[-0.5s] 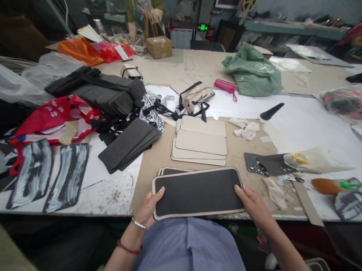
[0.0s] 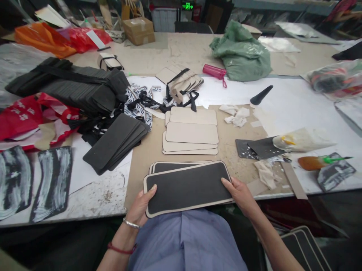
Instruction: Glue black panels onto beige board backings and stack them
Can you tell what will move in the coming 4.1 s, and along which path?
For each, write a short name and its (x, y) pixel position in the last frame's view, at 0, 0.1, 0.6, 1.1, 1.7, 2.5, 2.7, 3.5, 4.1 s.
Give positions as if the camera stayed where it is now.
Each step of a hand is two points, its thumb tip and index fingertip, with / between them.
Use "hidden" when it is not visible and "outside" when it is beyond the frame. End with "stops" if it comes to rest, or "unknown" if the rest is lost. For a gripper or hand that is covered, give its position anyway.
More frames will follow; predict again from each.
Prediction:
black panel on beige backing: (189, 188) (187, 187) (190, 186) (186, 183) (182, 179) (184, 176) stops
left hand: (159, 188)/(160, 182) (159, 187)/(161, 182) (157, 185)/(161, 182) (156, 185)/(157, 180) (158, 178)/(158, 176) (158, 174)/(158, 172) stops
right hand: (222, 179)/(218, 182) (222, 179)/(219, 183) (223, 178)/(221, 181) (221, 177)/(220, 180) (216, 176)/(211, 176) (215, 175)/(212, 177) (215, 176)/(213, 177) (216, 178)/(213, 178) (216, 177)/(214, 180)

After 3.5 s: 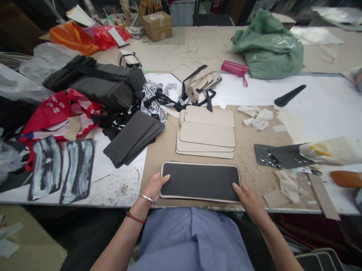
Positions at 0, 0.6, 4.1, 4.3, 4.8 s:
black panel on beige backing: (200, 181) (201, 181) (201, 174) stops
black panel with glued side: (78, 170) (78, 170) (211, 156) (206, 141) (208, 131)
left hand: (173, 176)/(172, 174) (175, 175)/(175, 173) (182, 141)/(183, 144) (181, 124)/(178, 129) (187, 120)/(186, 121)
right hand: (233, 185)/(229, 184) (234, 184)/(230, 187) (244, 140)/(232, 144) (241, 144)/(238, 151) (235, 141)/(234, 144)

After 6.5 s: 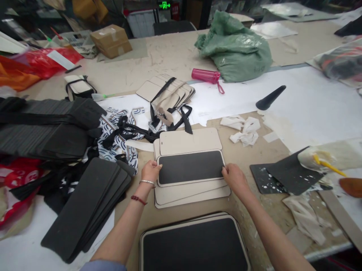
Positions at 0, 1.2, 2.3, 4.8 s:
black panel with glued side: (191, 167) (191, 165) (194, 188) (197, 253)
beige board: (191, 183) (188, 178) (191, 228) outside
left hand: (161, 165)/(157, 167) (163, 166)/(161, 165) (150, 200)/(148, 192) (249, 239)/(254, 231)
right hand: (225, 168)/(226, 172) (221, 160)/(222, 165) (241, 191)/(238, 194) unknown

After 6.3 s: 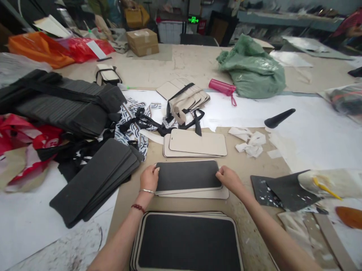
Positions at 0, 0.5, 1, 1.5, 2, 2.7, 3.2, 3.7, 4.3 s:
black panel: (188, 175) (188, 176) (188, 176) (187, 176) (188, 176) (186, 177) (187, 175) (192, 243) (186, 256)
beige board: (187, 192) (187, 192) (187, 192) (187, 192) (189, 193) (187, 192) (188, 192) outside outside
left hand: (157, 169)/(159, 169) (157, 171)/(158, 171) (153, 172)/(154, 170) (157, 172)/(156, 175) (159, 171)/(157, 175) (162, 173)/(159, 173) (162, 172)/(158, 172) (148, 222)/(148, 215) (147, 242)/(147, 234)
right hand: (220, 174)/(221, 176) (219, 173)/(219, 176) (218, 173)/(219, 175) (218, 173)/(219, 176) (217, 173)/(219, 176) (218, 173)/(220, 174) (215, 169)/(221, 174) (245, 235)/(255, 246) (233, 249)/(243, 261)

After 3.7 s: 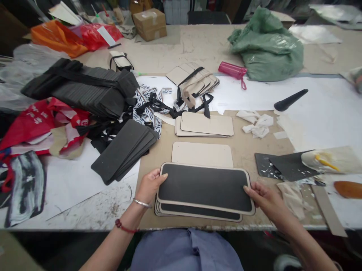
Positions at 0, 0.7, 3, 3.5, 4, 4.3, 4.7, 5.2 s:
black panel: (204, 187) (199, 198) stops
black panel with glued side: (26, 187) (26, 187) hidden (134, 176) (196, 160) (208, 152) (211, 148) (203, 156)
beige board: (204, 207) (198, 218) (199, 216) stops
left hand: (170, 174)/(169, 172) (169, 189)/(167, 187) unknown
right hand: (245, 187)/(253, 196) (235, 201)/(243, 210) (122, 188)/(125, 186) (142, 190)/(136, 186) (224, 168)/(226, 158) (253, 140)/(254, 141) (249, 140)/(247, 145) (231, 155)/(232, 155)

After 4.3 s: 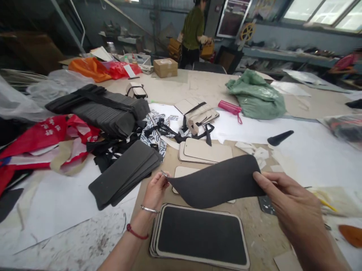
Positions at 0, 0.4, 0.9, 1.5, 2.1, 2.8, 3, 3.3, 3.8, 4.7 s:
black panel with glued side: (215, 183) (228, 168) (213, 174) (213, 173) (210, 176) (211, 176) (210, 176) (210, 175) (212, 171) (213, 239)
beige board: (186, 172) (186, 172) (186, 172) (186, 172) (186, 172) (186, 172) (186, 172) (205, 196) (206, 193) (203, 261)
left hand: (169, 174)/(168, 175) (177, 180)/(174, 179) (179, 176)/(178, 173) (179, 176)/(177, 173) (177, 176)/(175, 173) (177, 176)/(176, 172) (176, 176)/(174, 172) (178, 175)/(175, 178) (180, 174)/(178, 179) (166, 220)/(165, 225)
right hand: (257, 177)/(257, 177) (251, 174)/(250, 178) (233, 186)/(234, 186) (231, 186)/(233, 185) (230, 187)/(233, 185) (230, 186)/(235, 186) (230, 186)/(235, 185) (230, 186)/(234, 187) (231, 184)/(236, 186) (241, 237)/(249, 241)

